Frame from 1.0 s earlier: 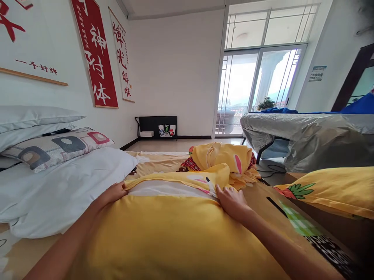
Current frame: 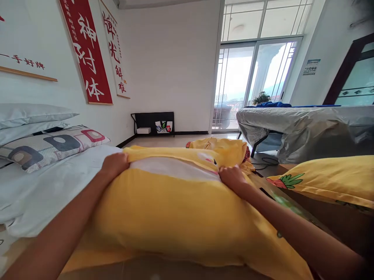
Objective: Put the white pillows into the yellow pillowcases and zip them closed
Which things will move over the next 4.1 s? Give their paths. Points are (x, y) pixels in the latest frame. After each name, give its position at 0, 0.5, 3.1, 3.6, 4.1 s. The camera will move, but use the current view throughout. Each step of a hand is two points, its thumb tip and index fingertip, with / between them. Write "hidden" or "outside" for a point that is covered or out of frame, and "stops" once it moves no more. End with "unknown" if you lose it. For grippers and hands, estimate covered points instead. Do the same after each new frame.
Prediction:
yellow pillowcase with white pillow inside: (175, 206) (165, 167) (176, 179) (177, 189) (177, 191)
left hand: (125, 164)/(126, 165) (103, 124)/(102, 114) (93, 120)/(83, 124) (126, 131)/(110, 139) unknown

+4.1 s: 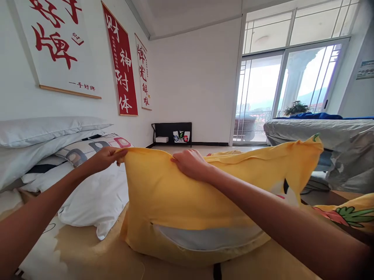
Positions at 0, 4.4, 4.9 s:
yellow pillowcase with white pillow inside: (205, 206) (198, 243) (195, 235)
right hand: (175, 156)/(179, 162) (339, 269)/(336, 268) unknown

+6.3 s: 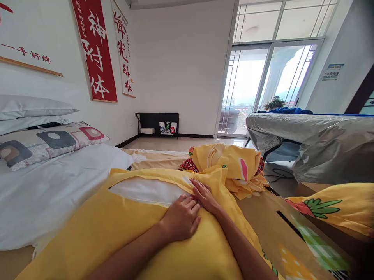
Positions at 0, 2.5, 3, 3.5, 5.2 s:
yellow pillowcase with white pillow inside: (161, 226) (163, 221) (165, 222) (167, 219) (165, 212)
left hand: (200, 217)/(200, 208) (215, 179)/(215, 176) (215, 184)/(216, 183) unknown
right hand: (193, 187)/(189, 180) (232, 185)/(226, 176) (226, 188)/(221, 176) (230, 187)/(222, 178) (228, 188)/(223, 189)

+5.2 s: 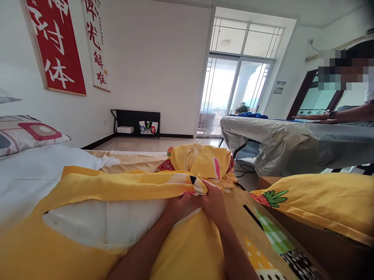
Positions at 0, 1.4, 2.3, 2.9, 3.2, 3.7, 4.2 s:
right hand: (200, 192)/(196, 193) (203, 180)/(207, 181) (190, 201)/(185, 197) (193, 190)/(188, 188) (197, 184)/(196, 185) (198, 184)/(197, 185) (198, 189)/(197, 190)

